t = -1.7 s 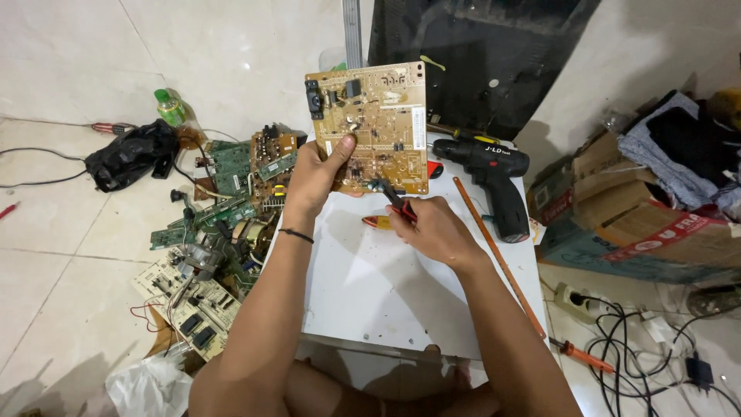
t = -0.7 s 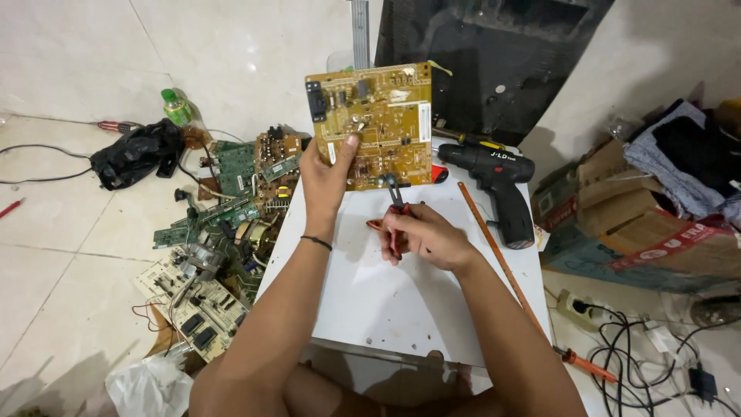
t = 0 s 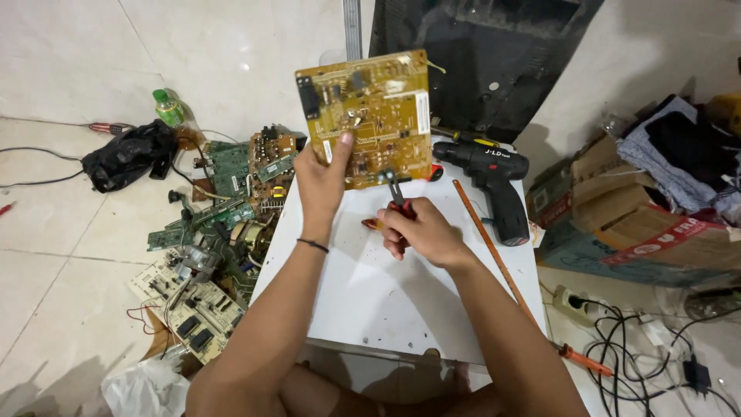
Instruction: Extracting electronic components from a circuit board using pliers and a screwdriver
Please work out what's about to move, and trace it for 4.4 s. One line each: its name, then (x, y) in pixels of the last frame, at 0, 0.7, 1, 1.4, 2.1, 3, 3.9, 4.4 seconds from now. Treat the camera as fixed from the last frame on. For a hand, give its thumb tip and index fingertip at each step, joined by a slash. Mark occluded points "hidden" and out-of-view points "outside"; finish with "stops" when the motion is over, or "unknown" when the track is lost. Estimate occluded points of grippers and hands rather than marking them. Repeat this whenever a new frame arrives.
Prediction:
yellow-brown circuit board: (368, 120) (366, 119) (365, 118) (364, 116) (353, 117) (353, 119) (364, 129) (373, 122)
red-and-black handled pliers: (401, 205) (405, 198) (407, 198) (409, 194) (410, 184) (418, 176) (421, 181) (420, 191)
left hand: (343, 135)/(343, 151) (350, 140)/(339, 134) (351, 141)/(342, 142) (352, 142)/(341, 144) (340, 143)/(335, 142) (346, 146)/(341, 148) (359, 153)/(339, 143) (361, 155)/(355, 150)
right hand: (379, 213)/(395, 236) (394, 202)/(409, 223) (397, 199)/(411, 222) (401, 196)/(414, 216) (406, 188)/(423, 189) (408, 179)/(427, 168) (419, 186)/(431, 191) (406, 190)/(417, 211)

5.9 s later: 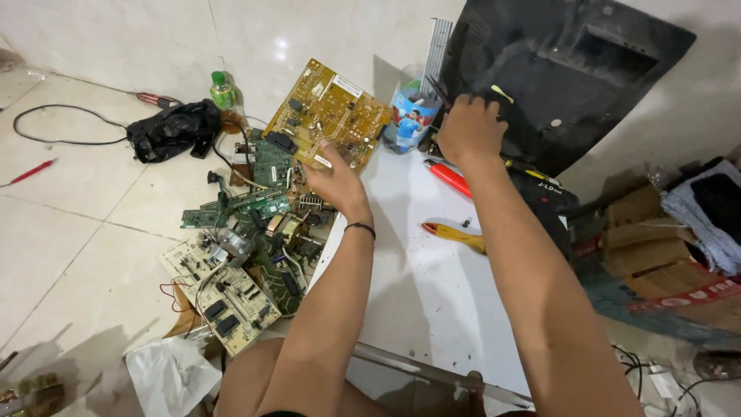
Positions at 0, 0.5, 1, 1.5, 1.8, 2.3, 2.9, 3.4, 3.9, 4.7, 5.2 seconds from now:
red-and-black handled pliers: (443, 98) (522, 149) (516, 228) (483, 222) (486, 222) (482, 223) (534, 132) (464, 122) (549, 189) (539, 237) (491, 150)
left hand: (328, 145)/(310, 148) (331, 141)/(310, 144) (332, 133)/(328, 148) (326, 141)/(305, 152) (326, 142)/(303, 153) (326, 140)/(313, 152) (329, 142)/(326, 152) (328, 144)/(325, 148) (335, 136)/(314, 142) (330, 136)/(311, 144) (329, 147)/(311, 150)
right hand: (447, 115)/(466, 105) (510, 150)/(514, 158) (534, 220)/(538, 219) (494, 199)/(497, 201) (506, 199)/(508, 202) (505, 201)/(505, 207) (534, 147)/(534, 143) (485, 143)/(485, 142) (535, 203)/(544, 199) (535, 250)/(543, 237) (462, 158)/(470, 164)

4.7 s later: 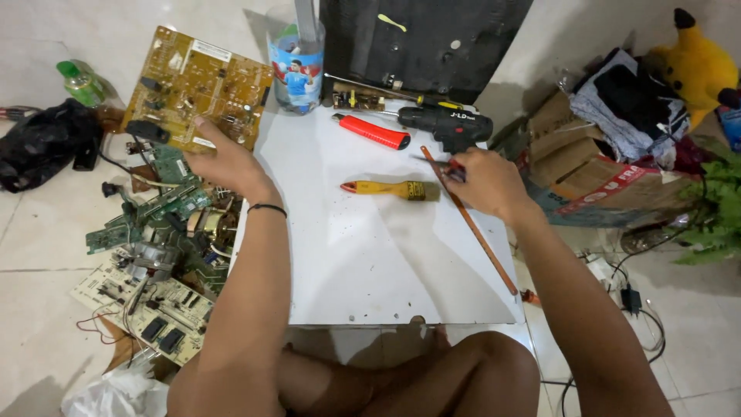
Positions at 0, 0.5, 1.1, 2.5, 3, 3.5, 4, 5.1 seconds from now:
yellow-brown circuit board: (198, 95) (205, 98) (251, 77) (347, 86) (359, 88) (363, 92) (342, 77) (353, 87)
red-and-black handled pliers: (452, 169) (369, 91) (386, 134) (400, 146) (404, 149) (412, 161) (430, 157) (449, 156)
left hand: (200, 117)/(186, 130) (211, 129)/(194, 136) (248, 113)/(238, 108) (359, 134)/(354, 137) (370, 136)/(373, 166) (371, 137)/(376, 161) (345, 127)/(347, 146) (345, 122)/(344, 143)
right hand: (449, 183)/(456, 169) (343, 107)/(354, 112) (373, 140)/(385, 140) (395, 158)/(408, 147) (399, 154)/(411, 160) (397, 157)/(410, 185) (405, 158)/(419, 187) (422, 146)/(418, 154)

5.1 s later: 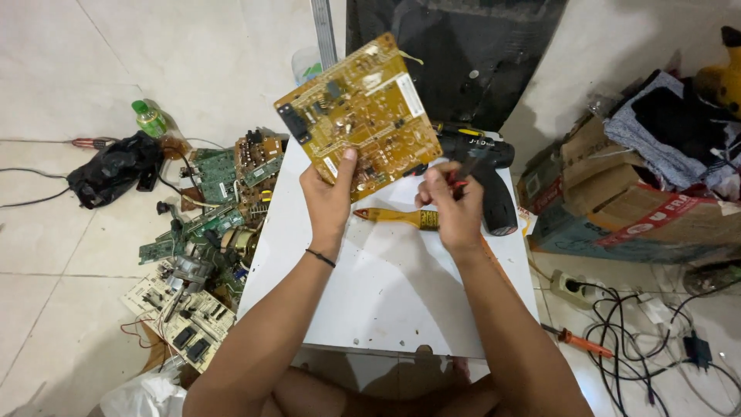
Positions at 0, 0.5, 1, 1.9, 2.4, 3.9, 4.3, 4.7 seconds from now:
yellow-brown circuit board: (360, 117) (375, 128) (380, 131) (377, 129) stops
left hand: (352, 150)/(352, 169) (365, 160)/(364, 175) (373, 165)/(372, 182) (367, 163)/(364, 176) stops
right hand: (430, 171)/(427, 179) (409, 185)/(422, 177) (407, 184)/(429, 178) (416, 184)/(424, 173) (411, 190)/(424, 178) (407, 186)/(424, 178) (425, 178)/(425, 186) (418, 181)/(421, 177)

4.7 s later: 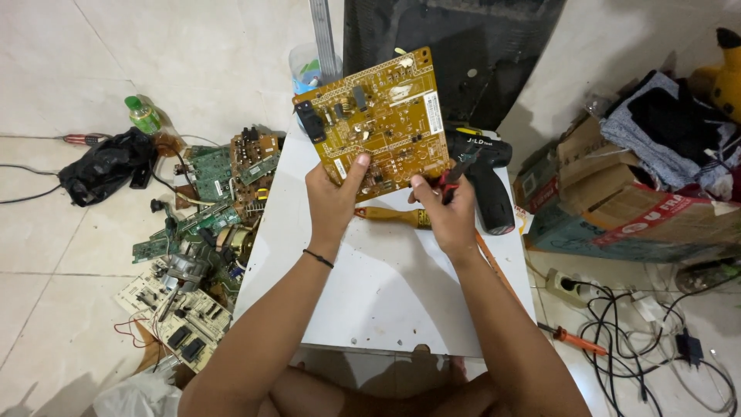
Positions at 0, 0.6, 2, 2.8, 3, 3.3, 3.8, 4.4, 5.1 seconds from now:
yellow-brown circuit board: (373, 125) (348, 110) (250, 108) (334, 111) (335, 112) (332, 111) (323, 106) (339, 108) (338, 112)
red-and-black handled pliers: (450, 180) (452, 176) (367, 91) (396, 185) (394, 187) (399, 186) (387, 201) (390, 202) (416, 176)
yellow-handled paintbrush: (401, 217) (401, 217) (401, 217) (401, 217) (401, 217) (401, 217) (363, 224) (381, 228) (381, 228)
left hand: (363, 157)/(361, 169) (339, 147)/(338, 156) (258, 135)/(274, 151) (326, 134)/(327, 166) (326, 135)/(329, 168) (322, 135)/(328, 167) (312, 133)/(321, 163) (329, 137)/(333, 162) (331, 138)/(333, 162)
right hand: (416, 179)/(420, 174) (427, 170)/(423, 168) (348, 94)/(370, 90) (392, 194)/(402, 193) (393, 197)/(402, 194) (398, 193)/(405, 194) (380, 210)/(385, 230) (379, 208)/(387, 230) (412, 183)/(422, 185)

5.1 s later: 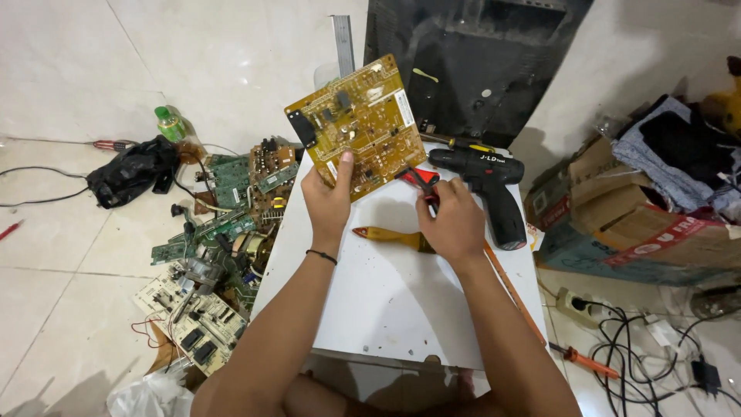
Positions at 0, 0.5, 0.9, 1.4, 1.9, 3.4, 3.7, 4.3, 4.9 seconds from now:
yellow-brown circuit board: (357, 129) (366, 133) (368, 139) (372, 145) (364, 141) (371, 141) (358, 136) (249, 131) (266, 127)
red-and-black handled pliers: (428, 192) (430, 194) (431, 207) (432, 212) (429, 205) (400, 218) (426, 207) (389, 153) (384, 102)
yellow-handled paintbrush: (398, 237) (398, 237) (398, 237) (398, 237) (398, 237) (381, 249) stops
left hand: (349, 153)/(350, 176) (359, 157)/(352, 188) (353, 154)/(347, 175) (351, 158)/(349, 172) (350, 157)/(347, 173) (355, 155)/(352, 172) (344, 153)/(343, 169) (255, 151)/(268, 163) (265, 148)/(277, 158)
right hand: (425, 199)/(434, 200) (429, 198)/(440, 205) (424, 204)/(435, 224) (423, 211)/(442, 232) (423, 207)/(437, 217) (389, 222)/(404, 239) (406, 214)/(419, 228) (375, 156)/(385, 163) (375, 109)/(386, 118)

